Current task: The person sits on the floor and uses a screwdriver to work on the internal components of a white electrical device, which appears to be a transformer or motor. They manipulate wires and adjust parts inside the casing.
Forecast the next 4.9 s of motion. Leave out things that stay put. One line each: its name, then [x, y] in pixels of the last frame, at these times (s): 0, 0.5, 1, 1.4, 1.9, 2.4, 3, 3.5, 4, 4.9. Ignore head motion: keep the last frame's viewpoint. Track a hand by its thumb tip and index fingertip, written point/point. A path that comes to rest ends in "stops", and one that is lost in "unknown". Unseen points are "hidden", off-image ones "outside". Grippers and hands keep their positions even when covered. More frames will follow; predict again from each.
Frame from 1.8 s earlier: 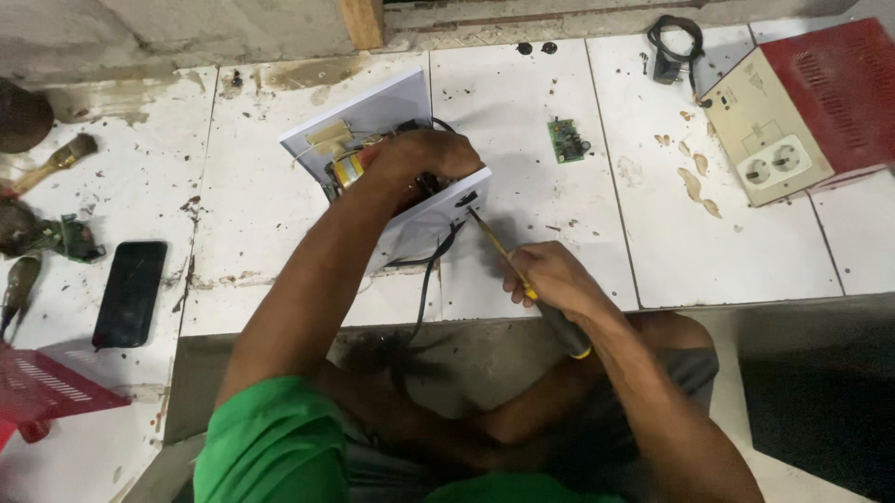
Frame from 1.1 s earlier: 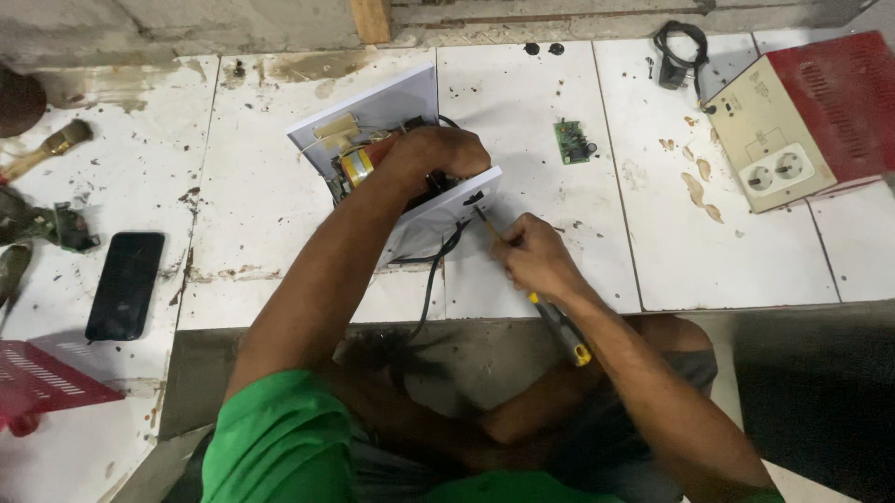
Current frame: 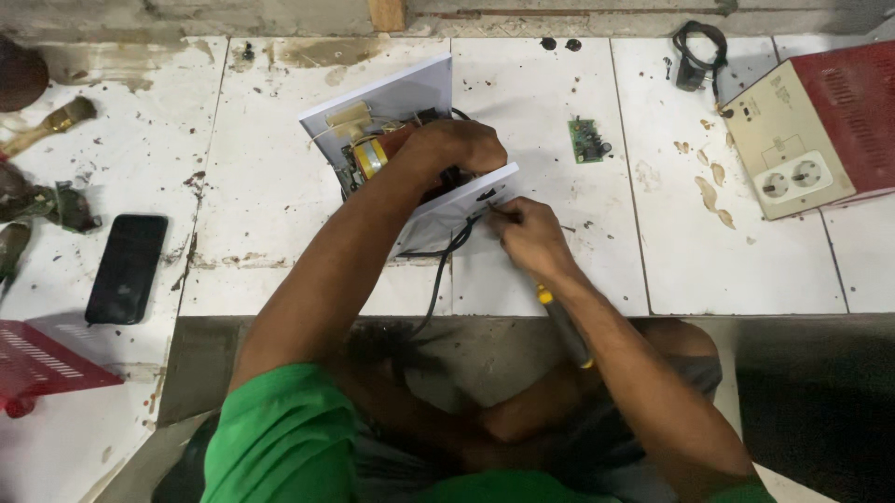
yellow and black screwdriver: [544, 292] [545, 288] [520, 285] [541, 296] [621, 291] [594, 268] [552, 290] [583, 305] [549, 281] [578, 259]
left hand: [500, 166]/[479, 172] [511, 169]/[486, 167] [517, 130]/[482, 133] [542, 114]/[504, 161] [513, 159]/[518, 134] [367, 261]/[335, 237] [305, 172]/[276, 153] [317, 158]/[315, 150] [469, 123]/[458, 76] [352, 224]/[369, 211]
right hand: [493, 217]/[495, 216] [500, 213]/[506, 205] [490, 203]/[490, 207] [525, 219]/[517, 225] [649, 198]/[619, 211] [540, 176]/[532, 169] [534, 196]/[522, 201] [545, 224]/[544, 222] [467, 243]/[475, 246] [510, 207]/[515, 198]

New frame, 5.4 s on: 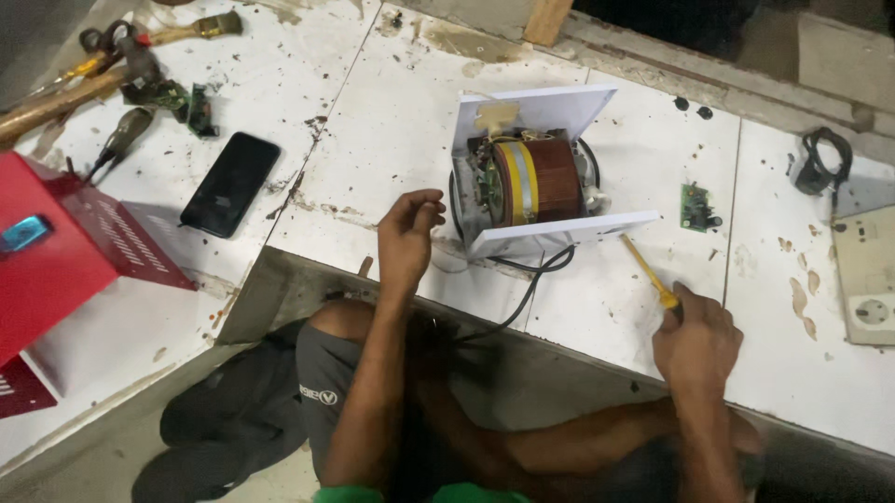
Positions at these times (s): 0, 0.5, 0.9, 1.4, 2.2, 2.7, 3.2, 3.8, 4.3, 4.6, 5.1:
white open-cased transformer device: [538, 179] [536, 180] [532, 175] [540, 200] [613, 204] [619, 207] [656, 220] [638, 206] [643, 208] [633, 201] [638, 201]
yellow and black screwdriver: [666, 295] [657, 218] [656, 222] [650, 283] [636, 316] [658, 336] [679, 314] [669, 327] [767, 350] [730, 348] [721, 316]
left hand: [430, 207]/[441, 196] [457, 188]/[440, 179] [460, 136]/[461, 141] [475, 123]/[474, 124] [630, 109]/[607, 111] [636, 108]/[617, 121] [665, 294]/[615, 213] [598, 231]/[576, 180] [603, 198]/[676, 175] [634, 203]/[656, 164] [621, 218]/[656, 172]
right hand: [673, 319]/[679, 285] [622, 227]/[633, 216] [622, 218]/[625, 229] [627, 268]/[616, 281] [646, 304]/[614, 297] [642, 319]/[622, 308] [645, 302]/[646, 308] [642, 315]/[650, 294] [750, 388]/[767, 341] [716, 388]/[728, 338] [733, 361]/[743, 319]

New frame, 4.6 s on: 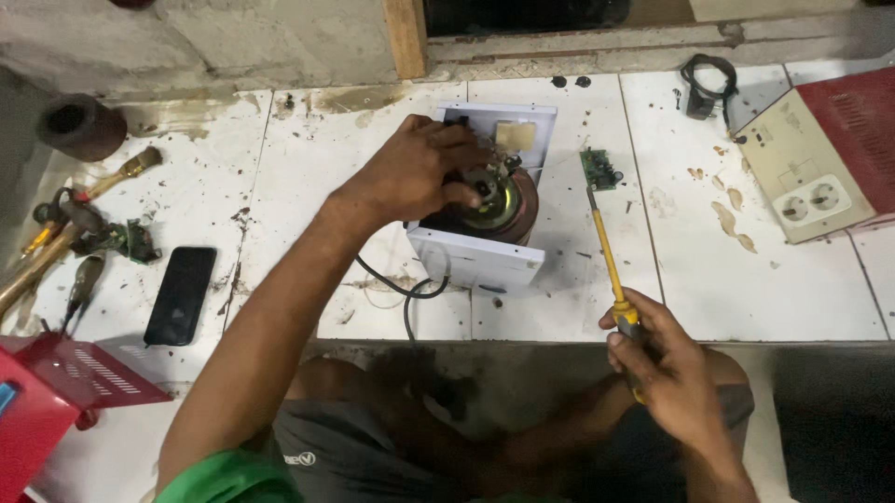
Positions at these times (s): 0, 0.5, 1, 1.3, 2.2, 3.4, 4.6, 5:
yellow and black screwdriver: [620, 300] [595, 274] [591, 272] [596, 265] [613, 240] [618, 224] [624, 220] [618, 225]
left hand: [479, 203]/[491, 161] [477, 218]/[491, 169] [489, 210]/[497, 184] [495, 210]/[496, 184] [496, 214]/[499, 184] [482, 210]/[496, 181] [491, 211]/[505, 195] [489, 210]/[502, 196]
right hand: [614, 342]/[618, 291] [617, 313]/[615, 271] [612, 305]/[608, 269] [623, 295]/[607, 263] [632, 249]/[616, 269] [706, 218]/[692, 204] [687, 264]/[712, 212] [686, 232]/[681, 213]

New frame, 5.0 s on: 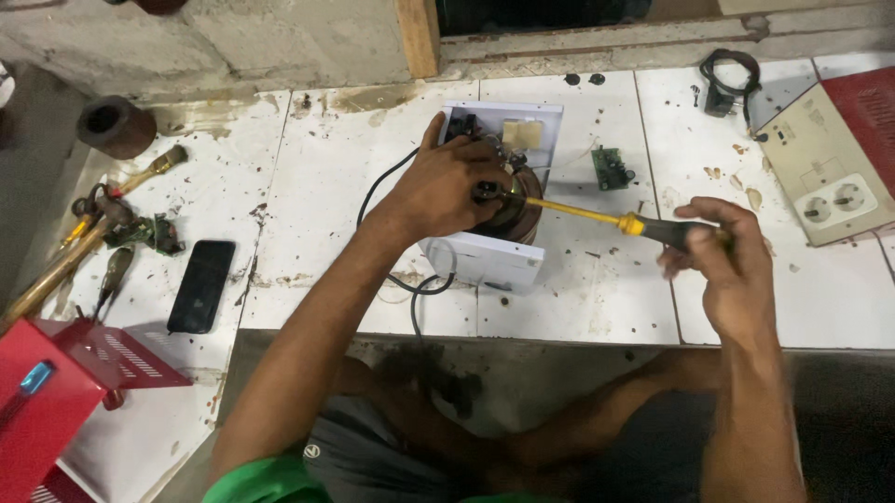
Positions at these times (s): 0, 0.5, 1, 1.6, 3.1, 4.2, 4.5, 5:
left hand: [494, 207]/[507, 193] [497, 205]/[508, 194] [502, 205]/[510, 194] [513, 204]/[515, 196] [495, 195]/[503, 191] [503, 206]/[510, 204] [500, 206]/[529, 198] [502, 203]/[497, 208]
right hand: [692, 230]/[689, 211] [683, 247]/[706, 204] [712, 225]/[710, 201] [705, 235]/[718, 194] [708, 240]/[725, 201] [713, 236]/[707, 211] [702, 242]/[711, 212] [717, 241]/[711, 219]

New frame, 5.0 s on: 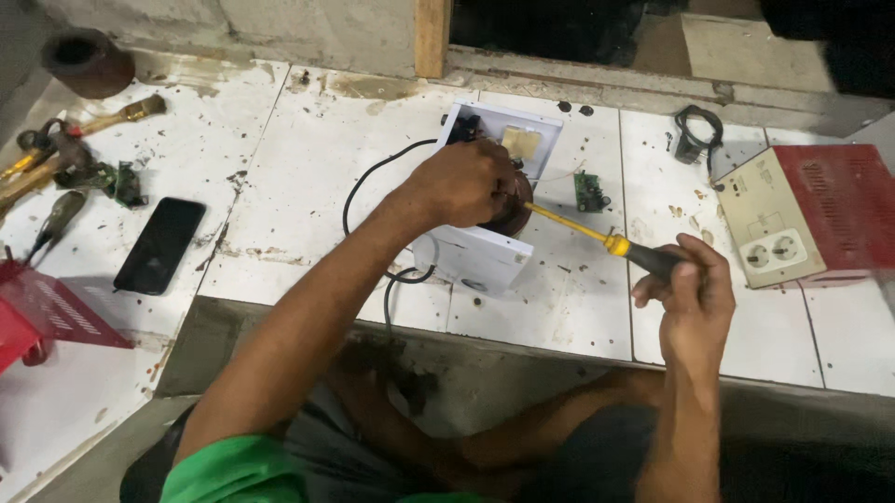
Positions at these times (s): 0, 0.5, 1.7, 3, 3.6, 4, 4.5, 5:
white open-cased transformer device: [487, 197] [489, 200] [491, 196] [497, 197] stops
yellow and black screwdriver: [614, 245] [665, 259] [604, 315] [596, 321] [600, 322] [620, 321] [712, 236] [580, 114]
left hand: [498, 200]/[493, 204] [495, 197]/[503, 198] [505, 194]/[488, 193] [512, 209]/[506, 194] [541, 193]/[539, 192] [545, 172]/[542, 172] [482, 199]/[500, 159] [478, 192]/[500, 164]
right hand: [686, 261]/[681, 242] [707, 312]/[747, 284] [642, 356]/[665, 329] [630, 358]/[650, 332] [634, 361]/[655, 335] [666, 356]/[683, 335] [853, 254]/[815, 238] [649, 50]/[684, 34]

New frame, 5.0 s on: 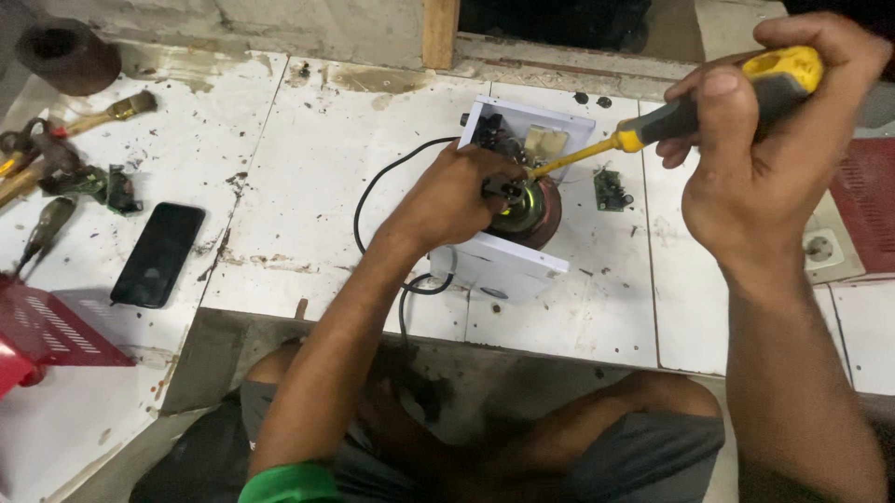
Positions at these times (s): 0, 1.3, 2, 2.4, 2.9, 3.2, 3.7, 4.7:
white open-cased transformer device: [520, 203] [515, 203] [511, 205] [509, 205] [511, 212] [511, 213] [508, 217] [509, 209]
yellow and black screwdriver: [636, 136] [549, 96] [536, 98] [531, 87] [545, 89] [548, 102] [542, 94] [551, 76]
left hand: [497, 204]/[520, 173] [483, 198]/[514, 168] [480, 195]/[512, 156] [484, 200]/[511, 168] [489, 180]/[523, 170] [529, 164]/[530, 161] [527, 164]/[513, 145] [492, 199]/[497, 190]
right hand: [729, 65]/[773, 46] [532, 39]/[611, 27] [545, 67]/[520, 16] [556, 19]/[508, 19] [508, 46]/[610, 27] [550, 63]/[582, 31] [508, 140]/[523, 128] [517, 127]/[520, 95]

